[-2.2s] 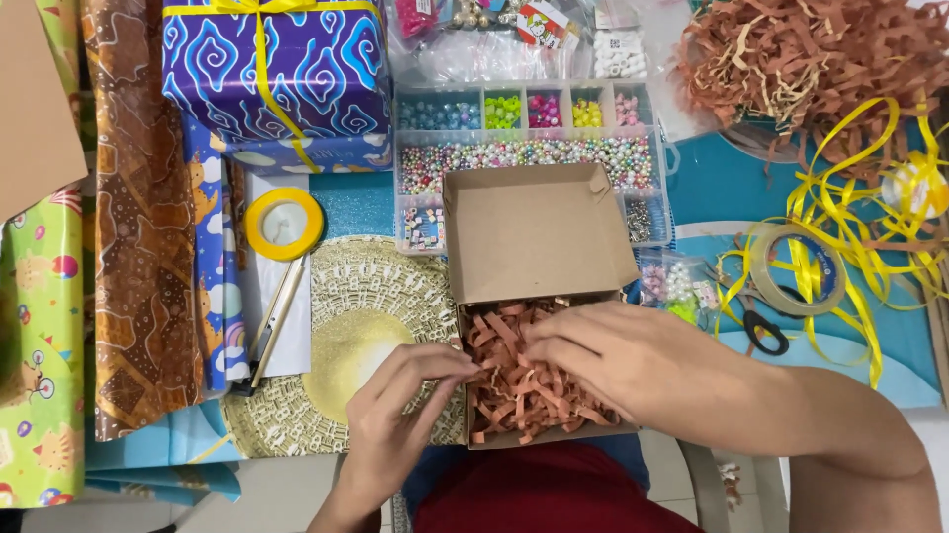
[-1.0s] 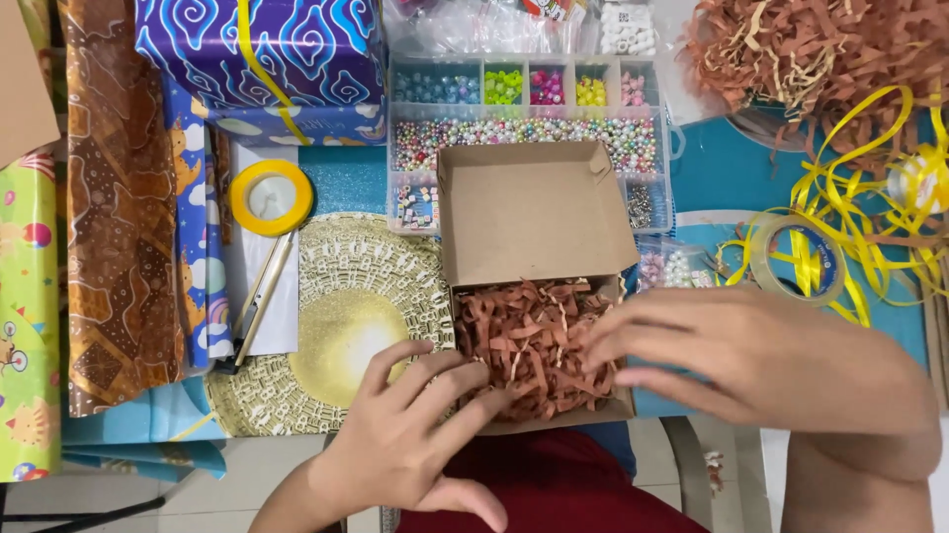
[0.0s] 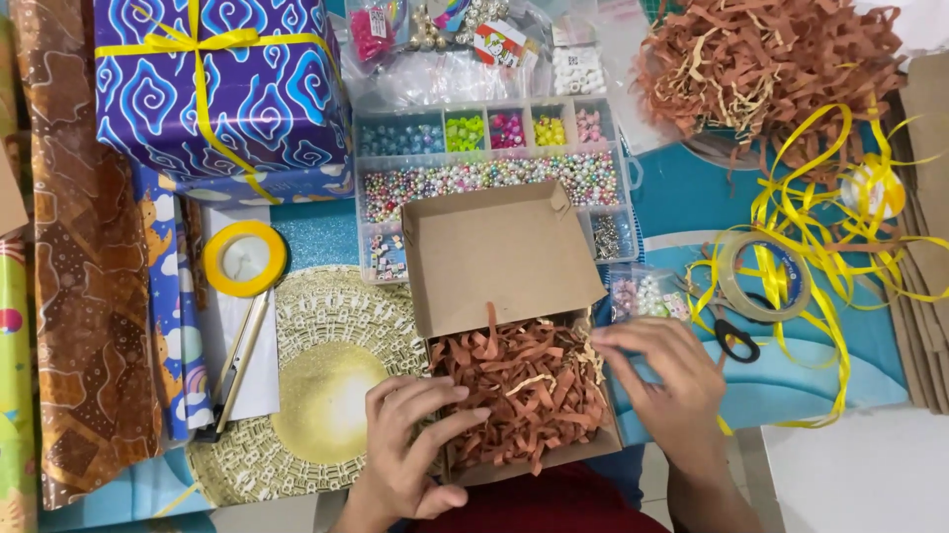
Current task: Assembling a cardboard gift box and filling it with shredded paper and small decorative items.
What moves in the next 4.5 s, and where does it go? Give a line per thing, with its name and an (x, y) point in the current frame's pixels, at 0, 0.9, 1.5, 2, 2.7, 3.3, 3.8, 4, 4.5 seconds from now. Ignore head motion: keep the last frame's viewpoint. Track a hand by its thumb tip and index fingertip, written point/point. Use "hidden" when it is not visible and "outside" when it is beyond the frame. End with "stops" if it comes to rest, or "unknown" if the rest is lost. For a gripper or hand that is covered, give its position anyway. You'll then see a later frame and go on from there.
small bunch of brown shredded paper: (519, 394) (503, 398) (494, 394) (500, 398) (512, 402) (514, 382) (510, 389) (494, 407) (492, 403)
left hand: (462, 501)/(478, 414) (429, 518)/(434, 395) (463, 507)/(453, 390) (420, 501)/(431, 395) (397, 493)/(409, 405) outside/(488, 433) (435, 523)/(429, 421) (401, 487)/(396, 385) (398, 501)/(399, 386)
right hand: (596, 344)/(597, 340) (554, 486)/(499, 394) (496, 431)/(482, 351) (525, 415)/(497, 361) (484, 392)/(460, 377) (536, 448)/(551, 425) (555, 367)/(516, 344) (519, 404)/(478, 381) (535, 436)/(499, 421)

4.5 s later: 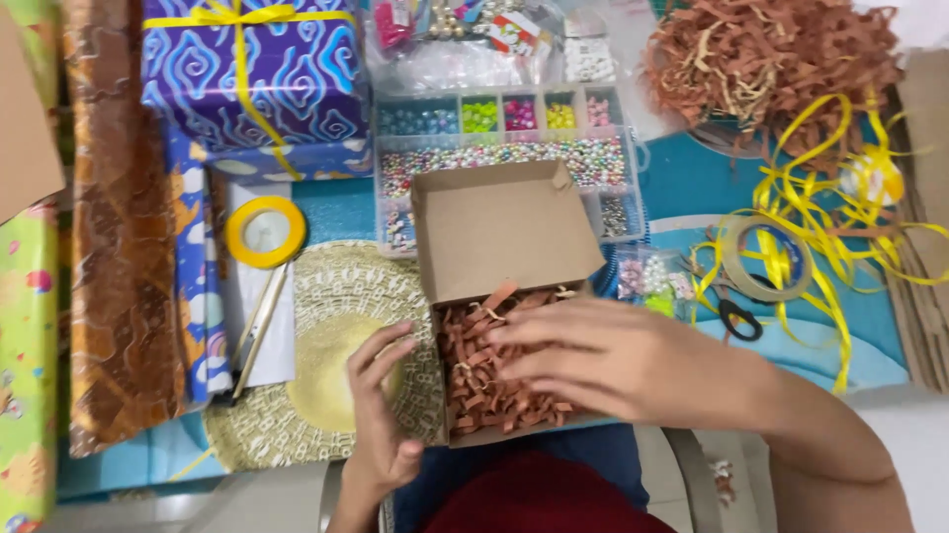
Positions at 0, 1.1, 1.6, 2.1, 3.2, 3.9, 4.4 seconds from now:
small bag of letter beads: (681, 284) (681, 284) (654, 278) (556, 312) (550, 318) stops
small bag of white pearl beads: (655, 274) (655, 274) (655, 274) (655, 274) (648, 288) (611, 355) (620, 347)
left hand: (410, 447)/(412, 345) (401, 400)/(388, 350) (415, 391)/(405, 354) (473, 472)/(491, 412) (435, 464)/(450, 405) (432, 459)/(443, 413) (421, 426)/(430, 400)
right hand: (544, 391)/(509, 375) (676, 264)/(679, 262) (695, 282)/(704, 284) (567, 301)/(569, 294) (662, 275)/(661, 263) (622, 350)/(618, 340) (638, 342)/(635, 330)

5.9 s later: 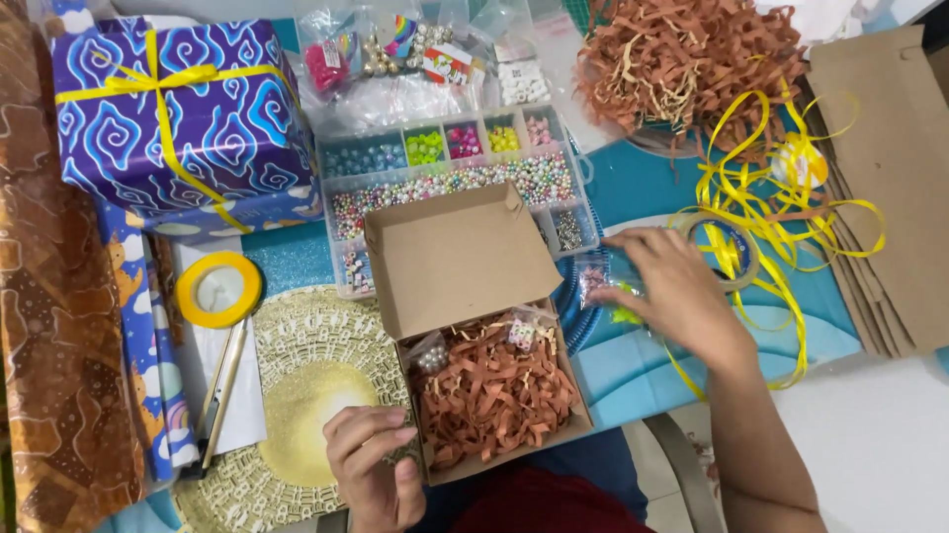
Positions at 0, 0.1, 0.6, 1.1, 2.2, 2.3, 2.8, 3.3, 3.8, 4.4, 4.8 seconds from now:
small bag of pink beads: (592, 283) (593, 277) (625, 321) (600, 333) (464, 344) (465, 352) (460, 435) stops
small bag of neon green beads: (626, 311) (626, 311) (626, 311) (626, 311) (626, 311) (626, 311) (626, 311) (626, 311) (620, 306) (604, 333) (533, 408)
right hand: (589, 300)/(605, 240) (581, 292)/(593, 248) (647, 312)/(648, 312) (608, 331)/(606, 323) (477, 355)/(466, 332) (485, 351)/(472, 337) (455, 419)/(463, 406) (629, 292)/(631, 267) (632, 296)/(644, 293) (613, 324)/(611, 319) (534, 400)/(533, 391)

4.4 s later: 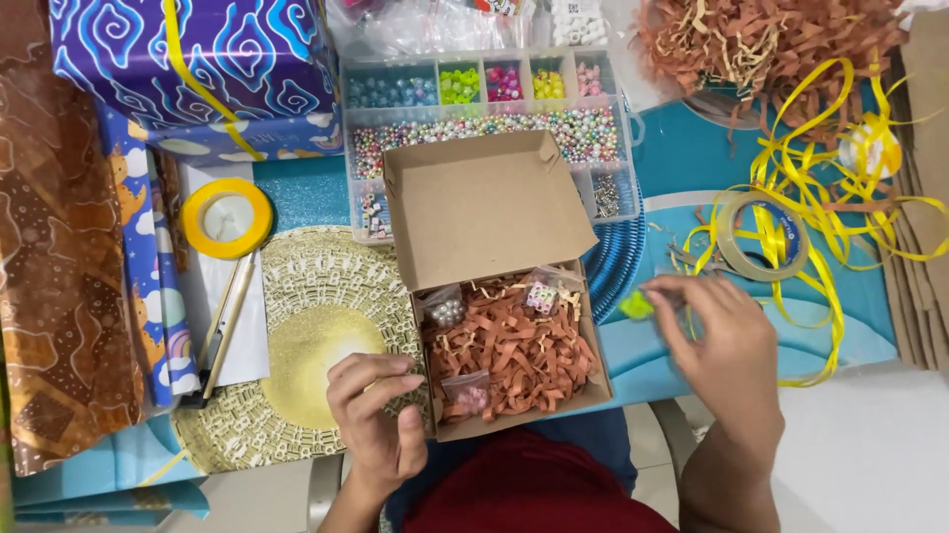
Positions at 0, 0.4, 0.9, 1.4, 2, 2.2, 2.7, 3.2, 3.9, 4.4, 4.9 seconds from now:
brown cardboard gift box: (498, 281) (498, 281) (498, 281) (498, 281) (498, 281) (498, 281) (498, 281) (498, 281) (498, 281) (522, 322) (519, 334)
small bag of neon green beads: (638, 305) (554, 375) (548, 374) (548, 374) (548, 374) (548, 374) (548, 374) (548, 374) (548, 374) (548, 374) hidden
clear bag of metal findings: (675, 294) (675, 294) (675, 294) (677, 272) (687, 263) (699, 252) (567, 327) (505, 335) (496, 339) (496, 339) hidden
left hand: (410, 408)/(411, 379) (411, 405)/(412, 377) (405, 408)/(406, 382) (407, 402)/(403, 374) (405, 408)/(404, 381) (405, 409)/(404, 382) (413, 411)/(414, 386) (416, 416)/(419, 387) (406, 322)/(370, 245) (393, 318)/(397, 277) (381, 390)/(362, 352)
right hand: (649, 297)/(646, 291) (555, 366)/(556, 357) (738, 277)/(731, 270) (663, 284)/(677, 257) (693, 265)/(694, 249) (727, 247)/(735, 251) (600, 320)/(611, 304) (525, 322)/(531, 306) (589, 241)/(607, 181) (614, 281)/(614, 246) (626, 339)/(628, 307)

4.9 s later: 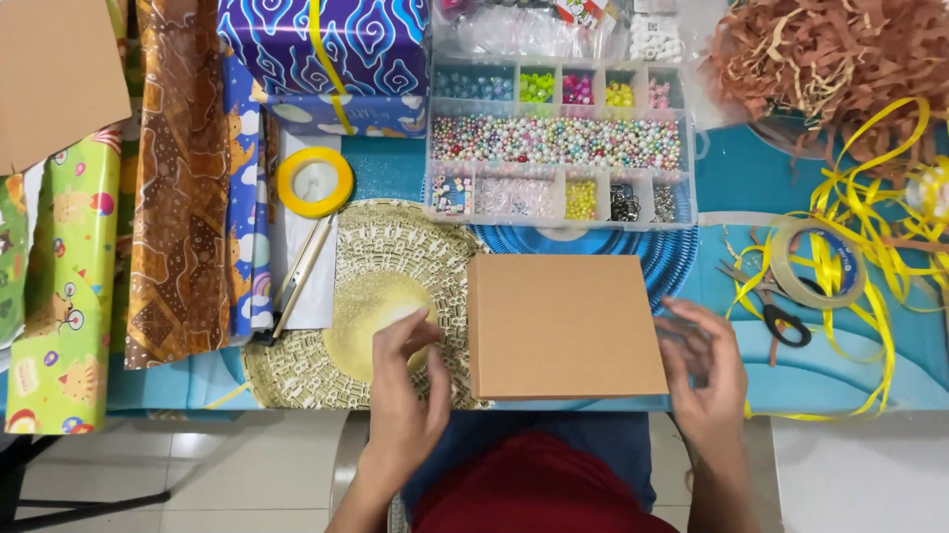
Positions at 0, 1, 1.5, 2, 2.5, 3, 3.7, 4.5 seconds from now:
brown cardboard gift box: (564, 326) (567, 325) (570, 324) (564, 322) (559, 323) (561, 317) (552, 322) (860, 277)
left hand: (433, 353)/(423, 313) (488, 399)/(479, 399) (484, 403)/(480, 405) (488, 407)/(468, 409) (471, 405)/(484, 386) (579, 377)/(538, 252) (507, 343)/(460, 279) (551, 345)/(540, 287)
right hand: (669, 343)/(675, 313) (638, 381)/(650, 376) (646, 383)/(687, 374) (647, 378)/(654, 367) (637, 374)/(639, 367) (556, 343)/(578, 250) (626, 342)/(645, 292) (943, 331)/outside

